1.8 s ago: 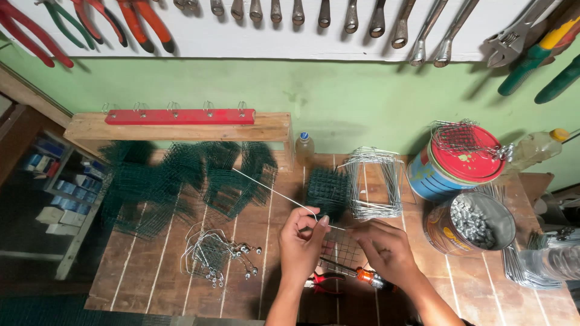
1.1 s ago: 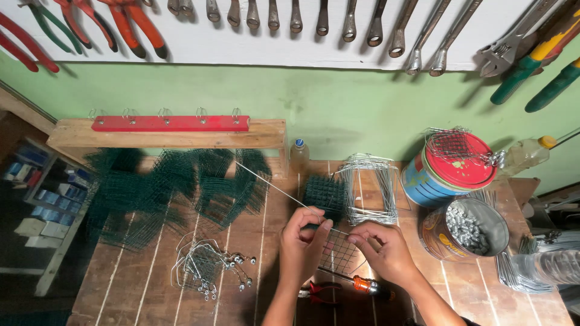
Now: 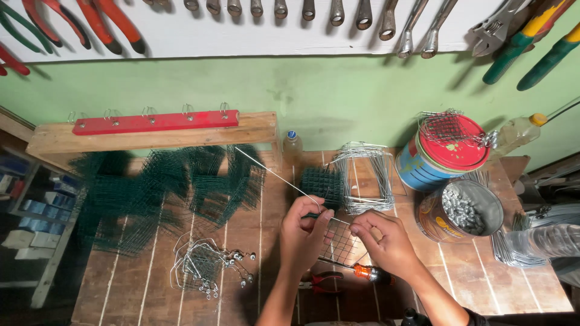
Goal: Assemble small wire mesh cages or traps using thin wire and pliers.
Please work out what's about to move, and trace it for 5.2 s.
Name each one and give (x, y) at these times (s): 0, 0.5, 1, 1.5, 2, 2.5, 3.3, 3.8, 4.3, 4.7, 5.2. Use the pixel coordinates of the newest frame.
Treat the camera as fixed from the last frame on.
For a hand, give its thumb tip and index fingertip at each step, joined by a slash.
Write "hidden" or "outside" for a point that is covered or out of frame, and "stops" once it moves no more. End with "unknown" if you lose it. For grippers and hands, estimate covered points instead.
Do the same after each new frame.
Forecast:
left hand: (329, 214)/(322, 203) (331, 218)/(325, 205) (327, 216)/(322, 203) (319, 211)/(318, 201) (327, 213)/(325, 207) (329, 214)/(324, 208) (329, 215)/(326, 211) (332, 217)/(328, 211) (333, 219)/(332, 208) (331, 218)/(330, 221) (328, 221)/(329, 225)
right hand: (353, 229)/(355, 227) (355, 232)/(351, 230) (352, 230)/(351, 229) (347, 231)/(347, 227) (353, 228)/(349, 231) (349, 231)/(353, 228) (342, 234)/(350, 235) (350, 242)/(354, 235) (351, 243)/(360, 243) (345, 234)/(347, 227) (342, 232)/(345, 232)

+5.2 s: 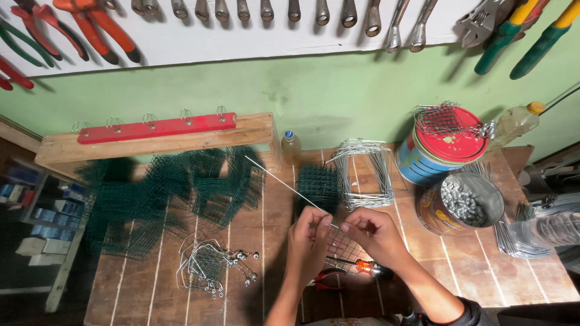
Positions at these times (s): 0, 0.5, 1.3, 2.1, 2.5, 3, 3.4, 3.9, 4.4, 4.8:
bent wire frame with mesh panel: (342, 245) (342, 251) (342, 252) (341, 252) (336, 258) (341, 259) (339, 258) (341, 243) (338, 246) (325, 255)
left hand: (329, 219)/(329, 223) (331, 222)/(332, 226) (332, 222)/(331, 228) (332, 225)/(331, 229) (328, 225)/(327, 232) (334, 226)/(332, 235) (331, 222)/(332, 229) (308, 215)/(301, 202) (309, 230)/(315, 225) (302, 239)/(307, 233)
right hand: (344, 229)/(347, 230) (341, 236)/(345, 232) (341, 238)/(347, 234) (344, 231)/(340, 228) (335, 242)/(332, 235) (338, 240)/(338, 237) (336, 238)/(338, 236) (352, 221)/(353, 221) (350, 221)/(351, 225) (341, 231)/(342, 234)

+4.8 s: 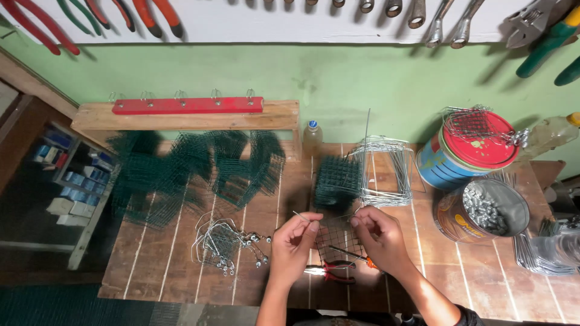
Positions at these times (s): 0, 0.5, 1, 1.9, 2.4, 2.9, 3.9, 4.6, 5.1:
bent wire frame with mesh panel: (337, 243) (322, 250) (307, 268) (278, 213) (282, 211) (283, 214) (300, 213) (308, 210) (307, 211)
left hand: (316, 224)/(321, 219) (296, 234)/(301, 224) (269, 238)/(277, 244) (260, 245)/(260, 231) (267, 242)/(270, 231) (275, 252)/(275, 248) (280, 234)/(280, 230) (291, 237)/(287, 229) (286, 235)/(280, 224)
right hand: (355, 222)/(355, 225) (336, 232)/(338, 232) (328, 229)/(319, 211) (315, 242)/(328, 251) (313, 227)/(311, 225) (313, 226)/(313, 229) (321, 228)/(324, 229) (330, 228)/(331, 230) (327, 231)/(328, 232)

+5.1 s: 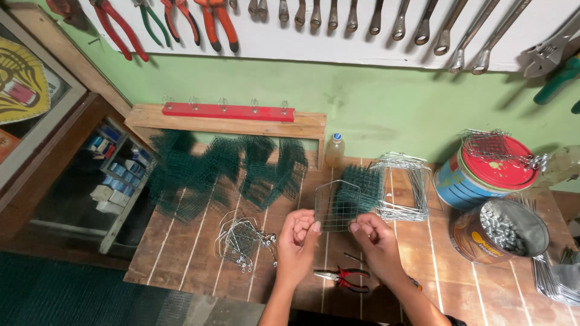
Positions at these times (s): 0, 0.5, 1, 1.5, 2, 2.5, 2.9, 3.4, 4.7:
bent wire frame with mesh panel: (336, 206) (325, 212) (323, 216) (323, 219) (319, 222) (320, 228) (303, 221) (286, 219) (340, 226)
left hand: (317, 224)/(313, 214) (307, 227)/(305, 212) (307, 236)/(304, 219) (305, 232)/(306, 230) (309, 237)/(307, 232) (304, 233)/(306, 229) (285, 227)/(287, 223) (270, 225)/(272, 221) (337, 236)/(338, 225)
right hand: (353, 227)/(354, 229) (351, 230)/(341, 231) (342, 243)/(338, 235) (338, 244)/(337, 240) (333, 245)/(336, 240) (334, 247)/(338, 249) (333, 258)/(329, 250) (342, 250)/(348, 265) (353, 245)/(366, 248)

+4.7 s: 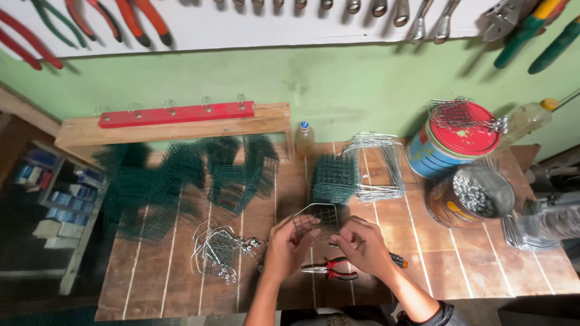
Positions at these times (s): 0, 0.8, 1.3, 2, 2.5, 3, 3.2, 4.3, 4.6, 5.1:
bent wire frame with mesh panel: (317, 220) (385, 226) (286, 229) (284, 216) (268, 202) stops
bunch of wire mesh frames with metal beads: (220, 250) (220, 250) (220, 250) (220, 250) (221, 236) (217, 236) (218, 229) (193, 241) stops
left hand: (315, 233)/(314, 221) (370, 242)/(374, 233) (279, 248)/(276, 239) (264, 255)/(261, 233) (219, 254)/(187, 255) (208, 249)/(182, 233) (206, 239)/(180, 233) (196, 259)/(170, 258) (185, 264)/(163, 250) (197, 260)/(186, 262)
right hand: (333, 238)/(345, 239) (390, 251)/(392, 246) (313, 256)/(309, 249) (311, 238)/(308, 234) (274, 240)/(271, 227) (234, 231)/(233, 225) (231, 232)/(237, 216) (223, 248)/(218, 227) (225, 242)/(220, 229) (222, 263)/(230, 249)

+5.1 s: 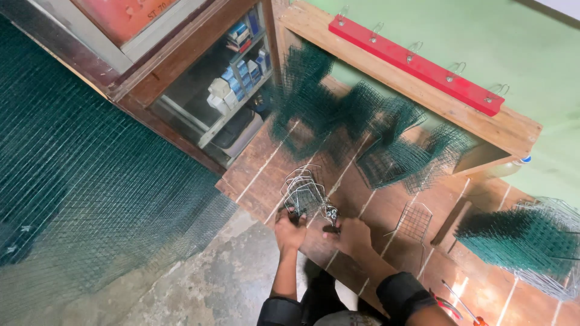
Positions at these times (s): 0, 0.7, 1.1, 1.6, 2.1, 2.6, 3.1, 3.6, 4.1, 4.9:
bent wire frame with mesh panel: (414, 223) (414, 223) (414, 223) (414, 223) (414, 223) (414, 223) (414, 223) (414, 223) (414, 223) (411, 242)
bunch of wire mesh frames with metal beads: (305, 195) (306, 200) (306, 195) (306, 191) (313, 184) (309, 190) (310, 186) (307, 197) (307, 205) (307, 205)
left hand: (304, 216)/(293, 209) (302, 217)/(302, 212) (300, 210)/(301, 206) (305, 212)/(295, 200) (310, 203)/(298, 183) (300, 210)/(277, 195) (308, 209)/(288, 187) (314, 230)/(317, 227) (390, 265)/(397, 252) (379, 255)/(383, 243)
right hand: (325, 238)/(338, 231) (328, 239)/(336, 228) (328, 225)/(330, 218) (330, 219)/(333, 211) (331, 207)/(334, 197) (335, 210)/(336, 199) (334, 219)/(337, 200) (361, 241)/(359, 234) (422, 297)/(428, 294) (396, 297)/(393, 290)

